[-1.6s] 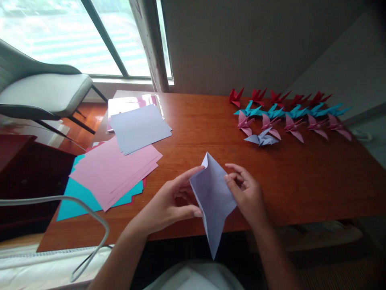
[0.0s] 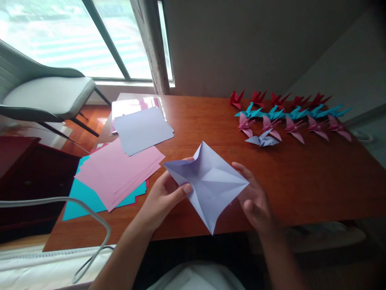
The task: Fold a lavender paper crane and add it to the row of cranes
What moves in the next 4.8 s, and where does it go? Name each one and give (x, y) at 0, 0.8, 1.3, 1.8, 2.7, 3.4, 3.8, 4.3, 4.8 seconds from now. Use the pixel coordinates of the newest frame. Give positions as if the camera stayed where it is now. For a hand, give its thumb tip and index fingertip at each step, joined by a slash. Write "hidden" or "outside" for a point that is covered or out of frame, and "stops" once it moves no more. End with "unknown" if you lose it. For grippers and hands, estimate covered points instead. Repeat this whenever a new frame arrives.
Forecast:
lavender origami paper: (207, 183) (211, 189) (212, 191) (215, 191) (216, 186) stops
left hand: (192, 185)/(192, 161) (193, 192)/(197, 164) (200, 198)/(202, 165) (206, 207)/(206, 167) (202, 197)/(201, 167) (195, 191)/(199, 169) (196, 188)/(197, 168) (201, 198)/(200, 169) (202, 195)/(201, 170)
right hand: (247, 203)/(231, 166) (223, 227)/(221, 173) (223, 221)/(220, 174) (222, 208)/(220, 169) (222, 198)/(226, 168) (227, 195)/(232, 169) (226, 194)/(231, 169) (223, 195)/(227, 168) (222, 197)/(225, 170)

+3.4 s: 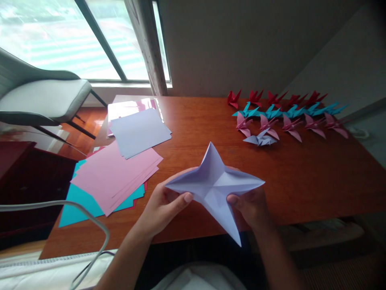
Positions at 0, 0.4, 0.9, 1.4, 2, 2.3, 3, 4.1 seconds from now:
lavender origami paper: (215, 186) (215, 186) (214, 185) (213, 187) (211, 188) (211, 188) (210, 193) (211, 197)
left hand: (193, 193)/(197, 170) (194, 190)/(195, 170) (200, 200)/(197, 170) (200, 197)/(199, 171) (199, 198)/(200, 175) (200, 196)/(202, 179) (200, 197)/(203, 184) (205, 200)/(201, 190)
right hand: (226, 196)/(230, 170) (225, 195)/(229, 170) (222, 196)/(225, 169) (220, 199)/(223, 171) (217, 201)/(221, 174) (216, 200)/(220, 175) (212, 200)/(216, 184) (213, 200)/(213, 183)

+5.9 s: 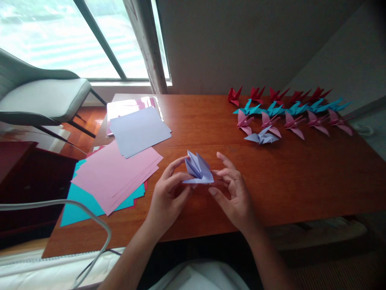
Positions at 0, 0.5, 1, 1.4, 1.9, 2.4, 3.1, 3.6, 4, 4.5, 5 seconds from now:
lavender origami paper: (198, 171) (201, 173) (201, 175) (201, 174) (202, 175) (206, 180) (208, 180) (207, 179) (205, 181) (204, 179) (206, 176)
left hand: (192, 184)/(198, 184) (196, 187)/(203, 188) (197, 188)/(204, 189) (196, 187)/(204, 189) (197, 188)/(205, 177) (197, 190)/(193, 165) (203, 199)/(201, 175) (195, 184)/(198, 181) (193, 182)/(195, 180) (188, 180)/(185, 177) (197, 187)/(197, 185)
right hand: (211, 191)/(217, 177) (212, 187)/(208, 185) (209, 189)/(204, 186) (209, 188)/(203, 186) (209, 186)/(206, 186) (205, 193)/(213, 168) (208, 190)/(210, 182) (209, 189)/(211, 179) (207, 196)/(211, 174) (208, 192)/(208, 186) (208, 189)/(212, 176)

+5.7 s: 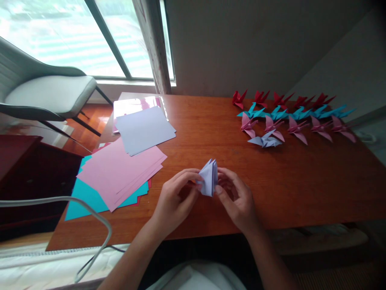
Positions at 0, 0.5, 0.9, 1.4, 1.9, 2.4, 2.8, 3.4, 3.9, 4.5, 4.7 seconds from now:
left hand: (199, 187)/(205, 184) (211, 198)/(208, 180) (201, 188)/(209, 180) (199, 184)/(205, 178) (200, 186)/(207, 180) (199, 186)/(204, 185) (198, 185)/(190, 171) (198, 186)/(202, 184) (198, 186)/(198, 178) (199, 186)/(196, 171) (200, 190)/(205, 184)
right hand: (216, 188)/(215, 171) (215, 188)/(217, 171) (213, 191)/(214, 172) (214, 185)/(217, 172) (213, 190)/(214, 175) (213, 196)/(220, 185) (210, 195)/(212, 190) (212, 187)/(213, 187) (210, 191)/(213, 190) (218, 186)/(214, 184) (218, 186)/(213, 183)

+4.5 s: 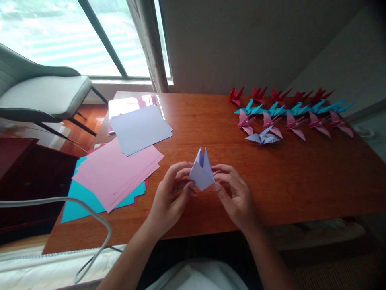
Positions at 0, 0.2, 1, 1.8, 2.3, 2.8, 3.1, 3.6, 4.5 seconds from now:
lavender origami paper: (201, 172) (203, 171) (206, 184) (220, 194) (225, 196) (222, 196) (203, 180) (205, 174) (201, 189)
left hand: (195, 185)/(192, 169) (197, 189)/(202, 182) (197, 190)/(212, 187) (204, 203)/(215, 201) (209, 204)/(219, 200) (205, 204)/(215, 201) (193, 189)/(207, 183) (202, 191)/(208, 190) (209, 199)/(207, 199)
right hand: (215, 185)/(211, 182) (215, 184)/(211, 182) (216, 186)/(213, 186) (213, 188)/(214, 180) (224, 181)/(223, 179) (222, 182)/(222, 178) (221, 185)/(222, 182) (214, 187)/(218, 181) (219, 188)/(219, 181)

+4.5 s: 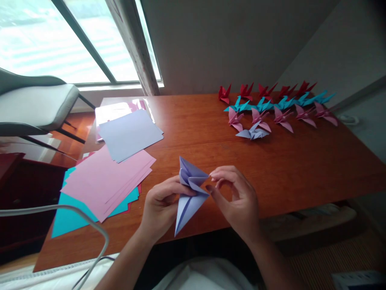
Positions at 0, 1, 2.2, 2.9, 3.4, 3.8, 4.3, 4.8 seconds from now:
lavender origami paper: (191, 189) (203, 202) (207, 199) (202, 199) (203, 192) (200, 180) stops
left hand: (199, 199)/(198, 199) (197, 201)/(209, 202) (193, 202)/(195, 184) (195, 197)/(202, 190) (198, 201)/(204, 196) (197, 193)/(200, 194) (195, 196)/(198, 184) (194, 187)/(192, 168)
right hand: (210, 187)/(209, 180) (215, 190)/(207, 191) (212, 192)/(206, 193) (214, 191)/(207, 191) (213, 190)/(207, 191) (206, 193)/(204, 187) (206, 188)/(209, 179) (206, 187)/(209, 173)

